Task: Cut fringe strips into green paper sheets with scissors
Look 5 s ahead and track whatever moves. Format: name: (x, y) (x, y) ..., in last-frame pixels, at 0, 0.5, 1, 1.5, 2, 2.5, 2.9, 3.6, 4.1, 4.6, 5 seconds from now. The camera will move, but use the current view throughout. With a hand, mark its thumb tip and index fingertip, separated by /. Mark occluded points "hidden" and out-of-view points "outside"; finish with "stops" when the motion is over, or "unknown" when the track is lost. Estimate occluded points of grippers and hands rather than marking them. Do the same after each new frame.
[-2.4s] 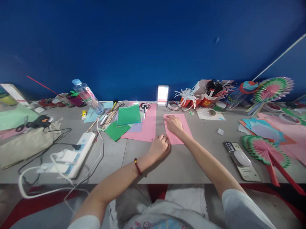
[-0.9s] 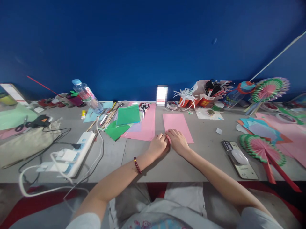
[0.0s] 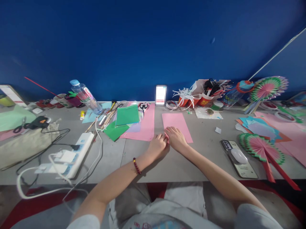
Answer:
pink paper sheet: (176, 127) (178, 128) (177, 129) (177, 129) (180, 132) (183, 110) (175, 135) stops
left hand: (167, 143)/(168, 139) (167, 144)/(167, 141) (167, 144)/(167, 141) (167, 144)/(167, 141) (167, 146)/(169, 142) (167, 144)/(171, 135) (170, 148)/(172, 144) (170, 147)/(171, 140) (166, 146)/(167, 146) stops
right hand: (168, 136)/(164, 131) (168, 129)/(163, 125) (167, 121)/(162, 117) (165, 115)/(163, 113) (170, 115)/(170, 114) (192, 121)/(186, 118) (173, 160)/(168, 155) (165, 132)/(163, 134) (164, 133)/(162, 134) (163, 129)/(161, 130) (161, 123)/(160, 124)

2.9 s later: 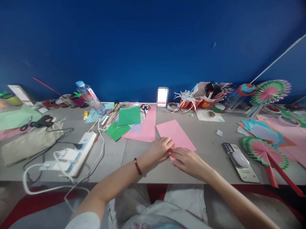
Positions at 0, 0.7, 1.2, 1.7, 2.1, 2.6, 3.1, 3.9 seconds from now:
pink paper sheet: (175, 137) (177, 138) (177, 138) (177, 139) (177, 138) (178, 137) (178, 137) (180, 144)
left hand: (171, 150)/(173, 146) (171, 149)/(172, 141) (167, 147)/(167, 147) (166, 147)/(167, 148) (167, 148)/(167, 147) (169, 146)/(168, 139) (169, 146)/(171, 135) (164, 131)/(166, 125)
right hand: (173, 162)/(169, 157) (166, 133)/(164, 135) (165, 135)/(163, 136) (164, 130)/(162, 131) (162, 124)/(161, 125) (178, 126)/(177, 120) (183, 133)/(184, 125) (187, 130)/(188, 130)

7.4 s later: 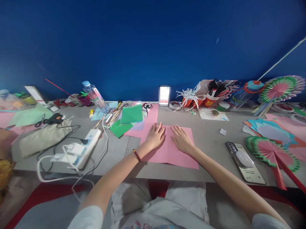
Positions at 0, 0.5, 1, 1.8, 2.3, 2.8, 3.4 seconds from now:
pink paper sheet: (167, 146) (168, 142) (168, 141) (167, 141) (167, 140) (156, 140) (155, 135)

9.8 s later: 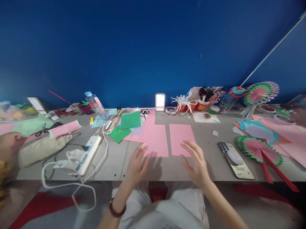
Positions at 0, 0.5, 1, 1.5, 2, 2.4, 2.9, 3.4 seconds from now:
pink paper sheet: (156, 140) (159, 155) (169, 153) (162, 143) (177, 149) (176, 144) stops
pink paper half sheet: (182, 139) (187, 154) (201, 163) (195, 148) (190, 135) (184, 127) (161, 129) (153, 133)
left hand: (148, 158)/(150, 148) (154, 184)/(158, 173) (162, 183)/(166, 170) (167, 171)/(170, 161) (180, 173)/(179, 161) (151, 142)/(151, 140) (138, 134)/(137, 129) (135, 124)/(135, 127)
right hand: (182, 155)/(180, 144) (189, 182)/(189, 168) (225, 177)/(216, 170) unknown

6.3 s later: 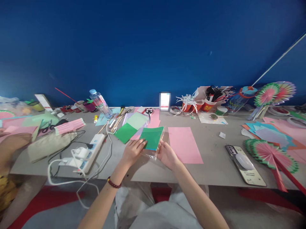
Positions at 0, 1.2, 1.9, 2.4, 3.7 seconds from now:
pack of green paper in plastic sleeve: (151, 139) (162, 132) (163, 136) (164, 136) (169, 148)
left hand: (144, 148)/(148, 142) (157, 134)/(158, 134) (158, 139)/(159, 132) (158, 139)/(160, 136) (157, 138)/(159, 130)
right hand: (160, 140)/(154, 138) (173, 130)/(173, 122) (176, 136)/(182, 124) (182, 138)/(180, 135) (183, 139)/(183, 139)

